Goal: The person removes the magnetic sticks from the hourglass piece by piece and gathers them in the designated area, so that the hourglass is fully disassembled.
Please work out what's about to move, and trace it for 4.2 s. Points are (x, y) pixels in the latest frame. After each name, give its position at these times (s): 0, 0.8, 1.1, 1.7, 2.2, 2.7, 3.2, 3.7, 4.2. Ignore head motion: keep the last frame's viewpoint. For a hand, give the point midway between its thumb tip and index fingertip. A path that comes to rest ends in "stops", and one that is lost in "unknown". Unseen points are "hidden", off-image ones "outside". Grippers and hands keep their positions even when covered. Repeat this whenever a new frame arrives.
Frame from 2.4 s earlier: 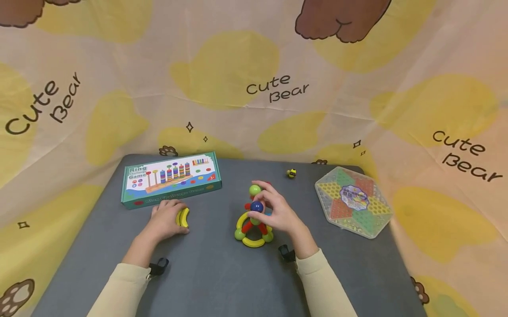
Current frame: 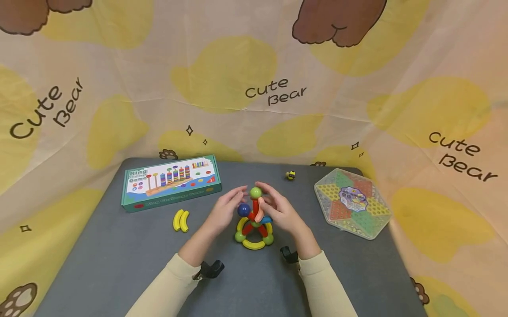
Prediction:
pink curved magnetic stick: (260, 210) (260, 210) (257, 207) (249, 202) (245, 196) (248, 193) (244, 186) (238, 183) (222, 189)
left hand: (243, 192) (247, 191) (246, 189) (251, 202) (249, 197) (246, 195) (238, 190) (231, 188) (216, 193)
right hand: (256, 194) (256, 198) (255, 195) (258, 193) (252, 192) (251, 193) (252, 190) (247, 198) (246, 200)

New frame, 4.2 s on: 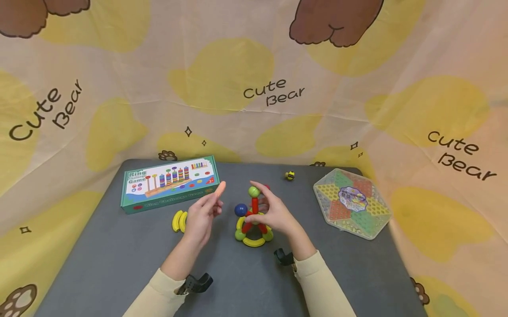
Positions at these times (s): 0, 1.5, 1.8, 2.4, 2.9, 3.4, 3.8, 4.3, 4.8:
pink curved magnetic stick: (220, 189) (206, 224) (197, 220) (187, 222) stops
green magnetic ball: (254, 191) (254, 191) (254, 191) (254, 191) (254, 191) (259, 193) (266, 194) (271, 188) (280, 185)
left hand: (214, 194) (209, 226) (200, 222) (190, 224) (235, 220) (255, 211) stops
right hand: (244, 201) (244, 201) (244, 201) (245, 201) (248, 193) (254, 192) (262, 194) (268, 188) (275, 185)

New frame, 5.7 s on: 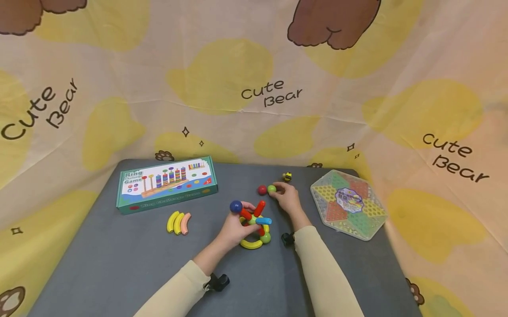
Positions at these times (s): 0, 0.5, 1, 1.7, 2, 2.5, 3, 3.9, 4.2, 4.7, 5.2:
dark blue magnetic ball: (236, 207) (235, 203) (241, 195) (260, 193) (269, 199) (268, 196) (268, 189) (284, 189) stops
red magnetic stick: (245, 214) (244, 212) (247, 208) (255, 206) (258, 209) stops
light blue magnetic stick: (264, 221) (261, 221) (257, 223) (248, 222) (244, 219) (245, 220) (246, 221) (245, 219) (245, 219) (244, 217) (243, 211)
red magnetic stick: (260, 209) (260, 208) (261, 211) (261, 220) (258, 219) (258, 219) (261, 218) (258, 219) stops
right hand: (269, 188) (270, 190) (274, 191) (275, 185) (267, 189) (261, 197) (265, 186) (281, 188) (280, 190) (280, 191) (284, 193)

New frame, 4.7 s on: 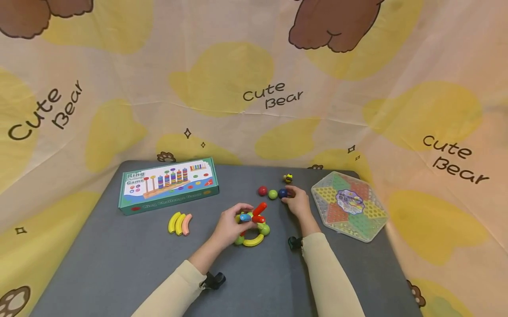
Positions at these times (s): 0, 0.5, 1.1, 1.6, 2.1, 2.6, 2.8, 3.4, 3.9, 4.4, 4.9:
red magnetic stick: (260, 209) (262, 210) (260, 213) (272, 195) (281, 209) stops
light blue magnetic stick: (245, 217) (244, 212) (243, 207) (245, 208) (245, 208) (247, 204) (248, 204) (252, 203) (254, 202) (258, 202) (258, 203)
red magnetic stick: (259, 219) (256, 218) (250, 217) (250, 220) (250, 219) (245, 217) (244, 217) (244, 212) (243, 208) (246, 206) (245, 204)
right hand: (281, 193) (284, 194) (259, 213) (265, 197) (279, 206) (276, 208) (275, 208) (279, 201) (268, 196) (259, 199) (256, 200)

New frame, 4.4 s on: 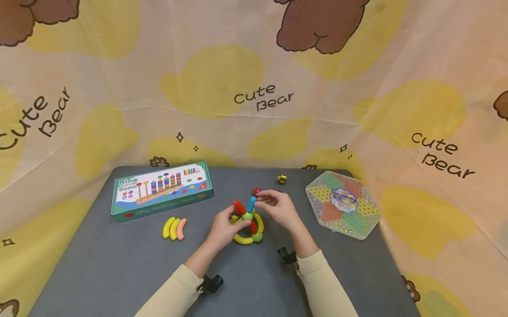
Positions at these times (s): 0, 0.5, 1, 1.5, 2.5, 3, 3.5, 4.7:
light blue magnetic stick: (252, 204) (252, 205) (269, 194) (281, 204) (280, 211) stops
red magnetic stick: (240, 208) (240, 206) (242, 203) (242, 200) (251, 200) (253, 203) (255, 206) (275, 193)
right hand: (253, 200) (250, 202) (268, 191) (280, 199) (279, 207) (279, 203) (256, 206) (274, 190)

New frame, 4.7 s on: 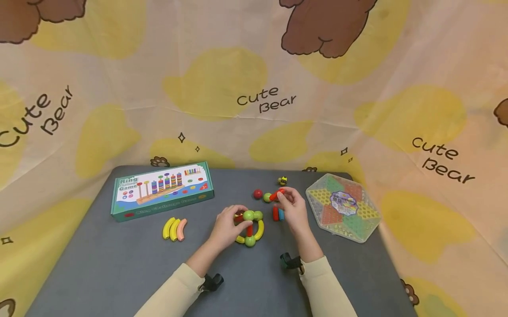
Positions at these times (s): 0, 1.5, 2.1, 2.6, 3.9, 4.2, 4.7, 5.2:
red magnetic stick: (277, 195) (286, 212) stops
green magnetic ball: (248, 215) (249, 215) (250, 217) (249, 215) (278, 196) (287, 193) stops
left hand: (247, 217) (246, 219) (241, 220) (242, 219) (237, 220) stops
right hand: (275, 192) (282, 205) (243, 218) (243, 215) (274, 195) (283, 193) stops

